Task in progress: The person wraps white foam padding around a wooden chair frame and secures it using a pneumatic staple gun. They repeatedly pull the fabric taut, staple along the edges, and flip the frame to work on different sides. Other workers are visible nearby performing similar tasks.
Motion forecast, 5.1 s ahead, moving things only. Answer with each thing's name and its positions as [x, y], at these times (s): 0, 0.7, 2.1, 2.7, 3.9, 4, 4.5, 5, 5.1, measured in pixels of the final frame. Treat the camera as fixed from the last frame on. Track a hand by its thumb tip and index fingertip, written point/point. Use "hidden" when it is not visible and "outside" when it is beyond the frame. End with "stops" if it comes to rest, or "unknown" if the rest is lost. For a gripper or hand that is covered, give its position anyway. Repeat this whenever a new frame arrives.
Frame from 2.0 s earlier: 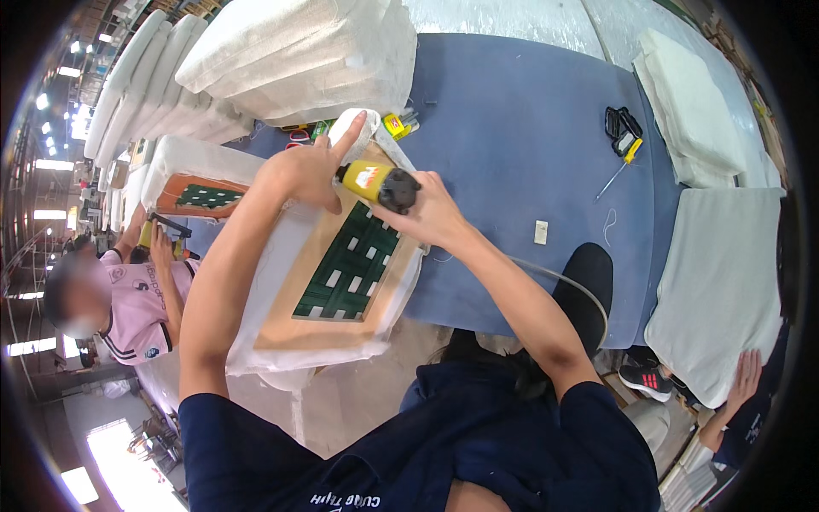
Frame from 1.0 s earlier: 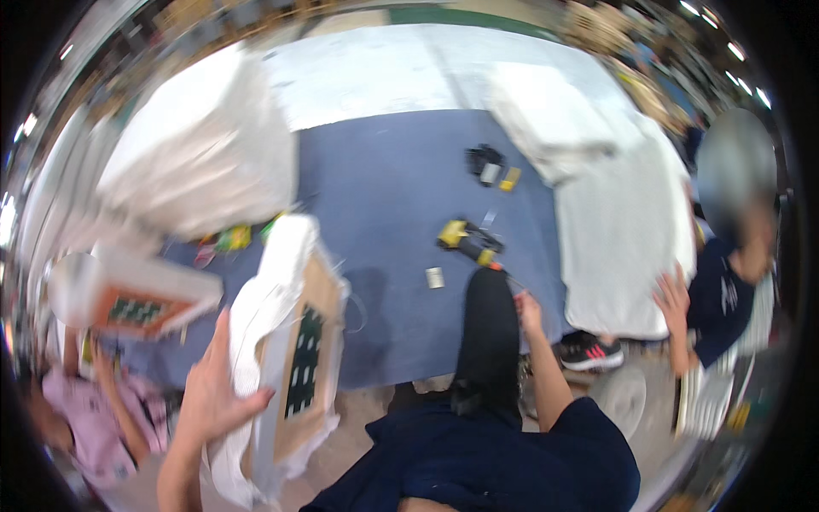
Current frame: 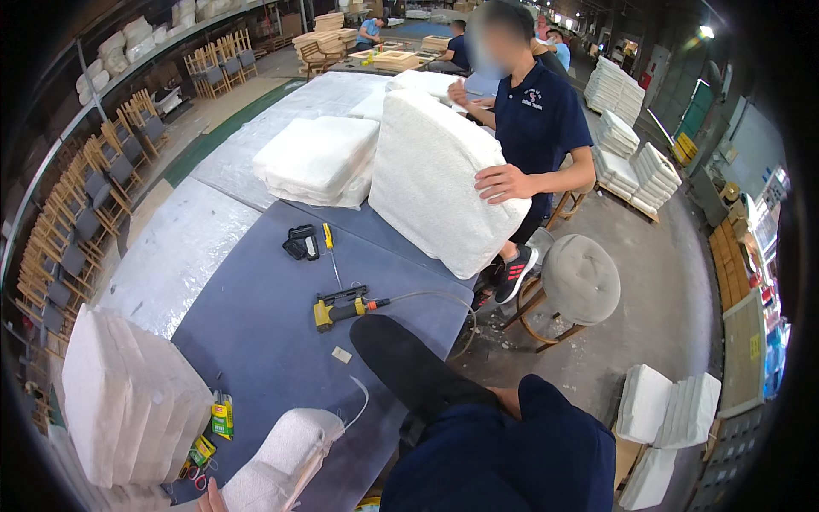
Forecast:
wooden seat frame with white cover and green webbing: [284, 471] [277, 448] [261, 450] [262, 452] [265, 454] [270, 457] [232, 478] outside [240, 507]
left hand: outside/[212, 481] [240, 502]/[198, 462] [211, 475]/[175, 437] [215, 480]/[178, 444] [228, 490]/[184, 456] [229, 492]/[187, 461] [248, 494]/[202, 452] outside/[218, 480] [256, 496]/[208, 464]
right hand: [465, 387]/[469, 393] [484, 418]/[488, 423] [479, 421]/[482, 424] [482, 417]/[485, 419] [474, 425]/[477, 418] [477, 424]/[478, 420] [487, 352]/[489, 349] [322, 380]/[325, 386] [305, 413]/[313, 415]

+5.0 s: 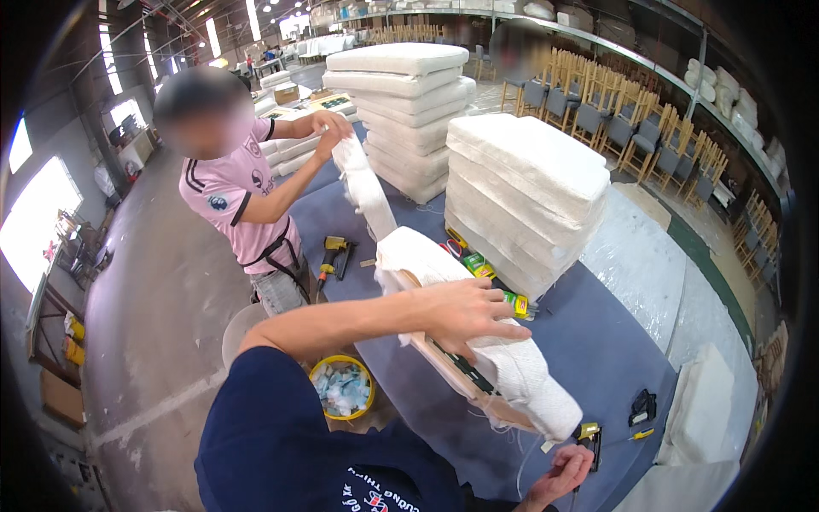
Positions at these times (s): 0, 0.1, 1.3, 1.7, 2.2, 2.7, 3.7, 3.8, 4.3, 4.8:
wooden seat frame with white cover and green webbing: [473, 339] [485, 340] [518, 349] [523, 359] [523, 353] [520, 359] [533, 359] [543, 369] [561, 349] [558, 338]
left hand: [471, 361]/[529, 336] [493, 362]/[546, 331] [572, 390]/[587, 347] [566, 406]/[588, 380] [565, 402]/[584, 381] [556, 414]/[579, 391] [551, 386]/[600, 357] [553, 391]/[605, 362] [566, 361]/[608, 344] [565, 344]/[610, 338]
right hand: [577, 457]/[567, 455] [563, 443]/[554, 446] [587, 413]/[570, 397] [580, 422]/[560, 407] [594, 416]/[575, 410] [586, 423]/[567, 425] [564, 408]/[552, 400] [563, 412]/[553, 402] [584, 378]/[573, 368] [586, 367]/[567, 366]

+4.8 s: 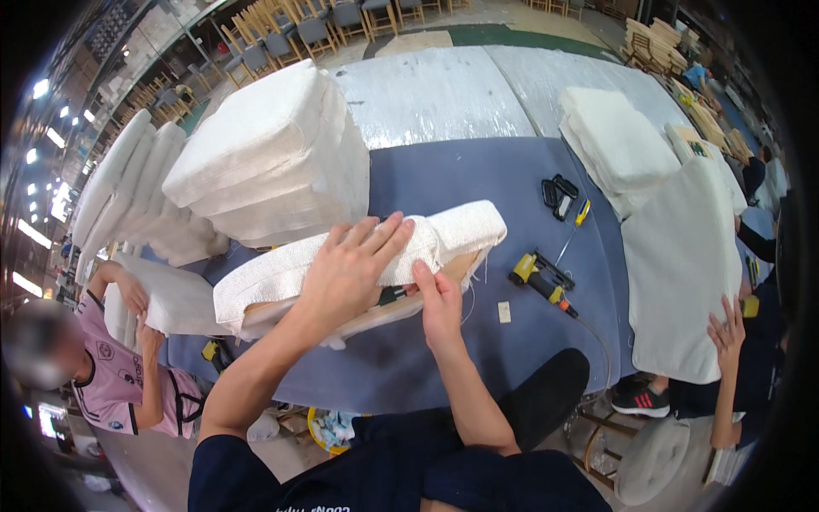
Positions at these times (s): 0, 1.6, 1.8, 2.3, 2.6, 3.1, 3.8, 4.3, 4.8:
wooden seat frame with white cover and green webbing: [358, 275] [334, 272] [355, 266] [352, 272] [351, 272] [355, 279] [352, 268] [350, 265] [378, 254]
yellow pneumatic staple gun: [540, 278] [526, 257] [527, 254] [434, 239] [425, 234] [394, 298] [385, 265] [406, 230] [440, 254]
left hand: [371, 272]/[405, 221] [406, 201]/[399, 171] [387, 208]/[381, 176] [387, 216]/[395, 173] [383, 218]/[392, 172] [355, 195]/[374, 184] [354, 211]/[362, 174] [350, 227]/[368, 179] [367, 224]/[390, 174]
right hand: [419, 262]/[405, 277] [536, 280]/[542, 270] [508, 260]/[520, 255] [416, 255]/[418, 250] [408, 254]/[414, 248] [377, 313]/[385, 289] [373, 285]/[381, 263] [393, 253]/[397, 247] [415, 275]/[423, 253]

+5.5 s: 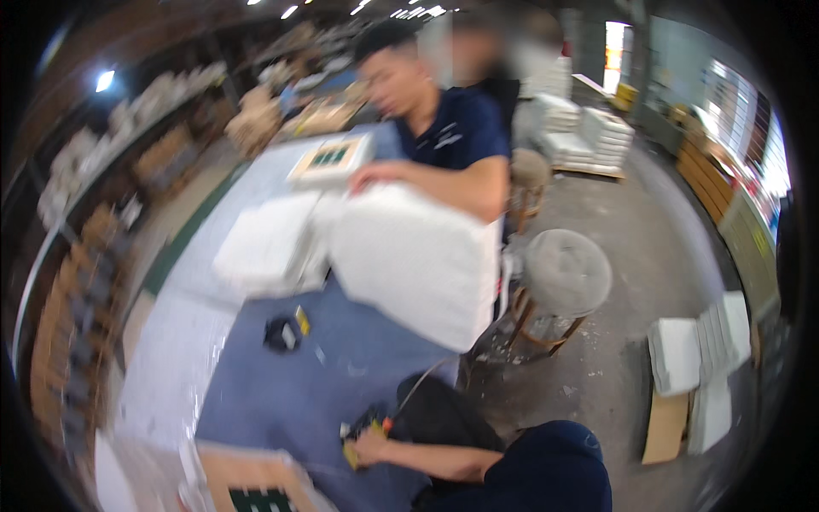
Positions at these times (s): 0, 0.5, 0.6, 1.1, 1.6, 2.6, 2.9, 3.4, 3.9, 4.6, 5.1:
wooden seat frame with white cover and green webbing: [253, 486] [261, 501] [262, 504] [262, 500] [276, 504] outside outside outside outside outside outside
yellow pneumatic staple gun: [365, 436] [379, 443] [379, 443] [377, 438] [381, 435] [311, 469] outside outside [274, 497] [284, 511] outside
left hand: outside/[186, 499] [190, 497]/[175, 475] [188, 498]/[173, 476] outside/[192, 503] [218, 510]/[189, 479] outside [188, 507]/[199, 491] [203, 509]/[191, 489] outside/[204, 487] outside/[208, 504] outside
right hand: [359, 459]/[355, 445] [382, 462]/[375, 455] [382, 460]/[376, 454] [375, 454]/[372, 451] [381, 452]/[368, 445] [325, 481]/[312, 471] outside outside outside/[269, 508] outside outside

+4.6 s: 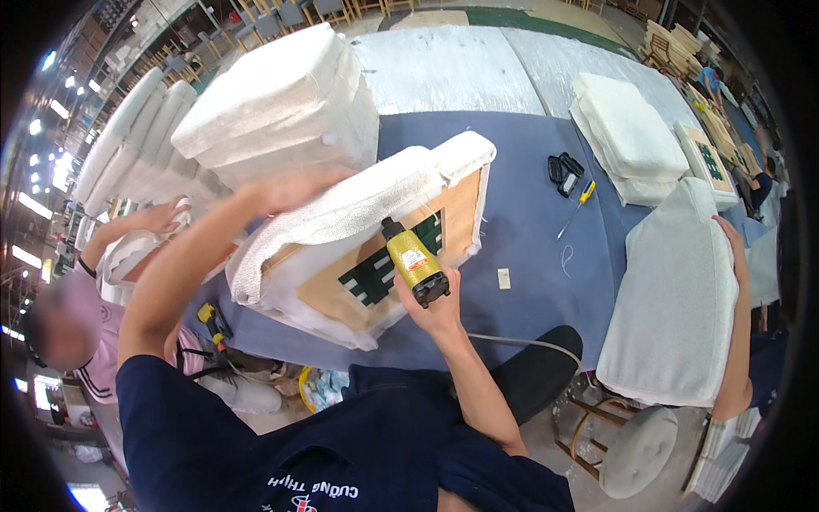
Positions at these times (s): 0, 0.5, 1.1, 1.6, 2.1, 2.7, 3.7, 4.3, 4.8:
yellow pneumatic staple gun: [415, 262] [387, 234] [384, 273] [366, 273] [415, 243] [403, 239] [403, 270] [394, 262] [371, 279]
left hand: [354, 188]/[368, 168] [339, 187]/[334, 163] [342, 162]/[360, 157] [343, 175]/[344, 152] [352, 207]/[365, 159] [353, 226]/[371, 167] [345, 221]/[355, 171] [341, 234]/[356, 176] [322, 209]/[325, 171]
right hand: [391, 282]/[406, 251] [370, 253]/[382, 229] [371, 289]/[377, 264] [359, 285]/[361, 262] [392, 258]/[395, 248] [386, 264]/[391, 249] [378, 284]/[380, 273] [375, 287]/[382, 274] [357, 297]/[371, 273]

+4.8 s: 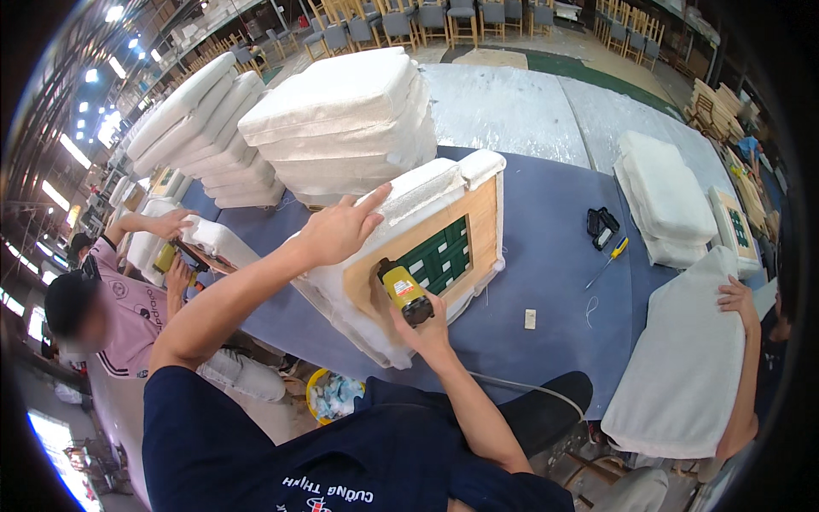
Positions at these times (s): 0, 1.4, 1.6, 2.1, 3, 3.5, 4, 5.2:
yellow pneumatic staple gun: [406, 293] [398, 308] [414, 309] [391, 308] [392, 307] [378, 313] [389, 308] [541, 314]
left hand: [374, 220]/[381, 187] [357, 234]/[368, 200] [358, 260]/[384, 214] [351, 277]/[391, 217] [340, 265]/[357, 213] [328, 284]/[366, 220] [329, 246]/[336, 214] [326, 315]/[329, 233]
right hand: [389, 308]/[406, 288] [382, 330]/[398, 303] [391, 327]/[399, 312] [375, 338]/[392, 307] [375, 329]/[389, 304] [361, 329]/[373, 305] [369, 330]/[384, 305] [530, 320]/[541, 304]

